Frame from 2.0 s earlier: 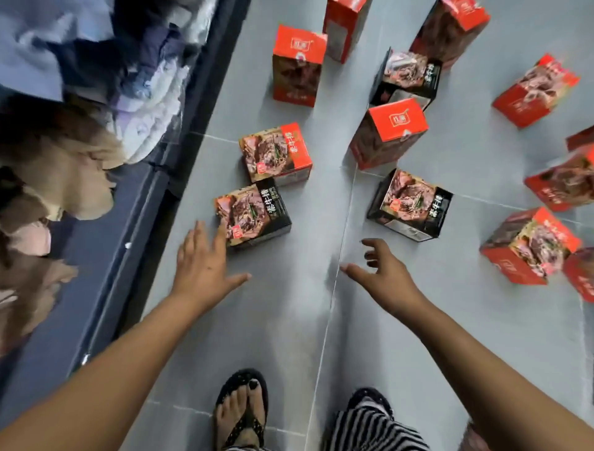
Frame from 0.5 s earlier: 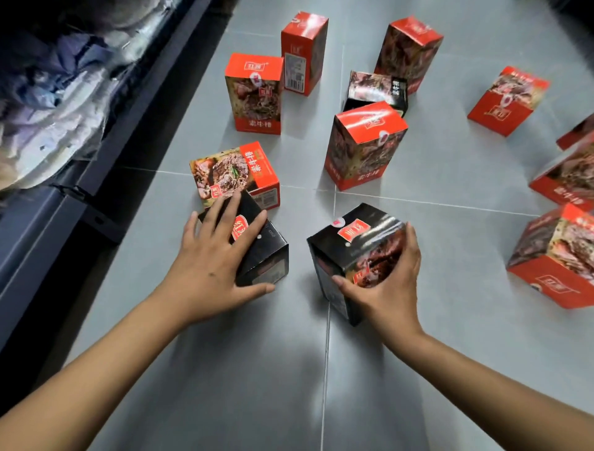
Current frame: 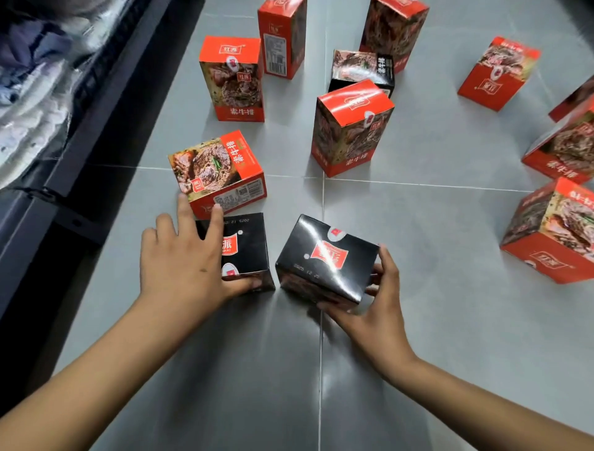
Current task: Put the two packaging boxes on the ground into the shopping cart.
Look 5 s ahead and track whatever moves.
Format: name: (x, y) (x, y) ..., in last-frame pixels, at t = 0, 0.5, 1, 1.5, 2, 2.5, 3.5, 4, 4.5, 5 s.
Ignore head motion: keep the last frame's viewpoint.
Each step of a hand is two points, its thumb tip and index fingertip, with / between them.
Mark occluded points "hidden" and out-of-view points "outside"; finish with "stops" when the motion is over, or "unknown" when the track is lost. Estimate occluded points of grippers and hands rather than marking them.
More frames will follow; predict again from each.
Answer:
black snack box: (237, 253) (239, 249) (240, 233) hidden hidden hidden hidden hidden hidden hidden
black snack box: (327, 263) (325, 258) (349, 213) hidden hidden hidden hidden hidden hidden hidden
left hand: (265, 277)/(217, 195) (257, 278)/(261, 216) (252, 261)/(251, 203) unknown
right hand: (318, 306)/(378, 243) (324, 295)/(347, 240) (335, 259)/(380, 199) unknown

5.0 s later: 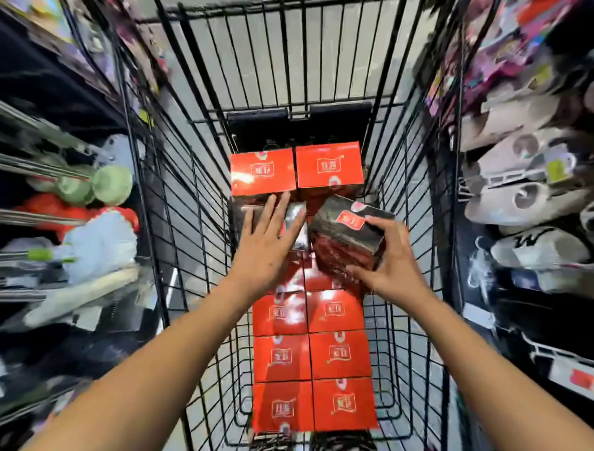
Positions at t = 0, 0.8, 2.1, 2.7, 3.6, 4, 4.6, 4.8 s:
black snack box: (271, 231) (270, 226) (264, 221) (270, 220) (264, 223) (265, 226) (258, 223) (259, 222)
black snack box: (349, 237) (338, 218) (325, 213) (329, 214) (325, 213) stops
left hand: (287, 253)/(300, 204) (259, 188)/(213, 176) (259, 183)/(231, 166) (280, 249)/(267, 171) (276, 166)/(258, 139) (273, 170)/(255, 141) (307, 197)/(292, 151) (311, 207)/(291, 147)
right hand: (344, 266)/(364, 217) (329, 189)/(375, 152) (314, 189)/(344, 150) (309, 165)/(330, 128) (315, 188)/(343, 173) (313, 181)/(343, 158) (312, 188)/(345, 170) (313, 185)/(349, 159)

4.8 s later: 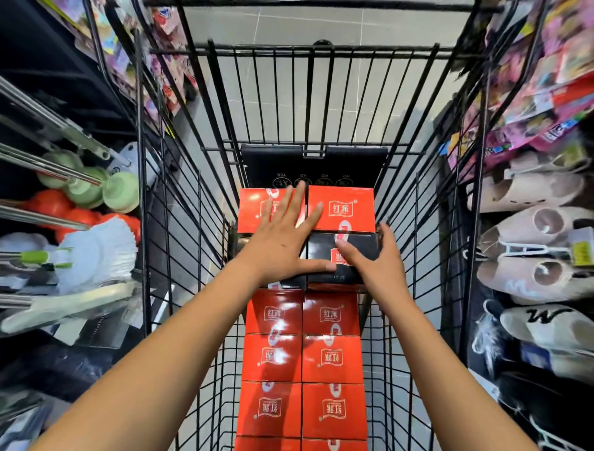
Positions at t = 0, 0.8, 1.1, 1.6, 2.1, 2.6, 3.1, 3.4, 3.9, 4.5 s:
black snack box: (271, 263) (288, 259) (278, 254) (278, 254) hidden hidden hidden hidden hidden hidden
black snack box: (342, 260) (343, 259) (328, 255) (328, 255) hidden hidden hidden hidden hidden hidden
left hand: (334, 265)/(319, 197) (295, 295)/(291, 207) (267, 299)/(230, 228) unknown
right hand: (338, 241)/(376, 216) (336, 225)/(371, 189) (301, 240)/(335, 204) unknown

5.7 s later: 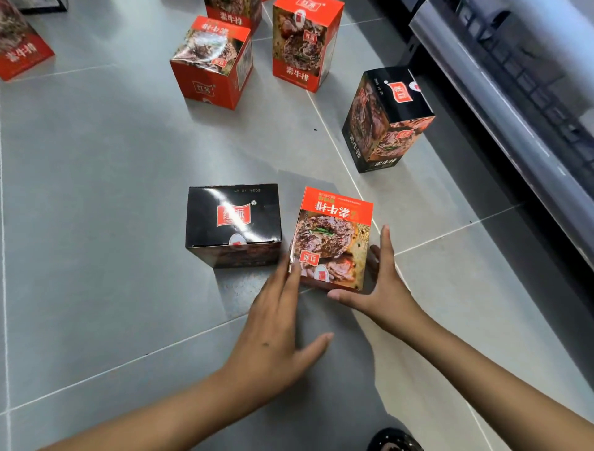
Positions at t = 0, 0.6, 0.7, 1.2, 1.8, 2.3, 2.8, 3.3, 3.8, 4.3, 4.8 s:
black snack box: (234, 225) (234, 225) (234, 225) (254, 221) (248, 214) (239, 189) hidden hidden hidden hidden hidden
red snack box: (331, 239) (349, 248) (356, 242) (337, 217) (326, 233) (315, 229) hidden hidden hidden hidden hidden
left hand: (332, 332)/(297, 256) (390, 315)/(362, 209) (386, 281)/(355, 187) (278, 262)/(279, 176) (244, 247)/(264, 185) (245, 230)/(249, 148) unknown
right hand: (328, 297)/(386, 222) (348, 292)/(393, 215) (341, 273)/(390, 203) (333, 261)/(391, 179) (320, 249)/(347, 192) (302, 251)/(348, 195) unknown

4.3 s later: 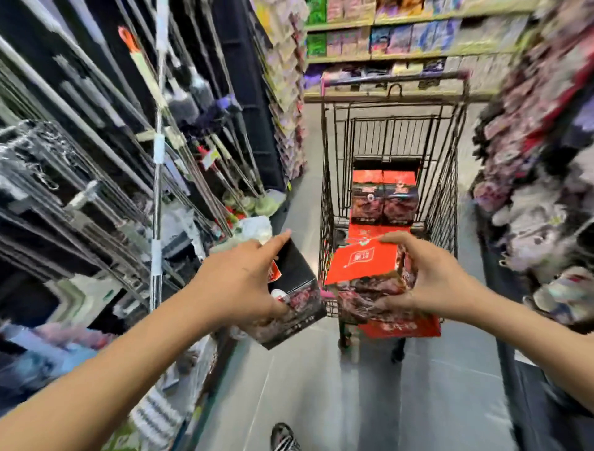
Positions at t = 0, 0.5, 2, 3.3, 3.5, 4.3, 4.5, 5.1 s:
black snack box: (283, 296) (306, 186) (366, 212) (369, 204) (369, 206) (364, 209) (364, 209) hidden
red snack box: (379, 288) (366, 226) (403, 214) (398, 208) (399, 208) (394, 210) (394, 210) hidden
left hand: (290, 301)/(294, 219) (313, 199)/(329, 153) (368, 227)/(374, 202) (373, 197)/(351, 185) (373, 201)/(352, 186) (351, 199)/(332, 188) (291, 233)/(272, 220) outside
right hand: (376, 309)/(374, 239) (360, 235)/(378, 197) (402, 225)/(412, 203) (393, 205)/(414, 188) (393, 206)/(415, 188) (372, 194)/(388, 183) (297, 213)/(305, 195) outside

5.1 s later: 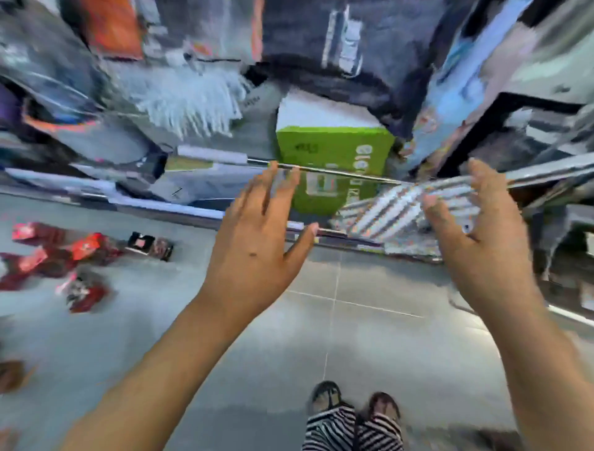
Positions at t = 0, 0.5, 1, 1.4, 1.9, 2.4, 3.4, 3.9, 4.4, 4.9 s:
red snack box: (96, 248) (96, 248) (96, 248) (96, 248) (96, 248) (105, 251) (103, 266) outside outside outside
black snack box: (149, 245) (149, 245) (149, 245) (149, 245) (148, 243) (149, 242) (151, 235) (45, 214) outside outside
left hand: (312, 221)/(291, 171) (158, 264)/(122, 246) (74, 287)/(38, 281) (101, 266)/(76, 255) (119, 253)/(95, 234) (111, 251)/(89, 237) (110, 266)/(90, 250) (8, 247)/outside outside outside
right hand: (428, 199)/(462, 163) (221, 223)/(238, 198) (111, 249)/(126, 228) (130, 253)/(140, 228) (146, 257)/(140, 237) (155, 261)/(145, 238) (152, 250)/(147, 227) (40, 230)/(35, 194) outside unknown

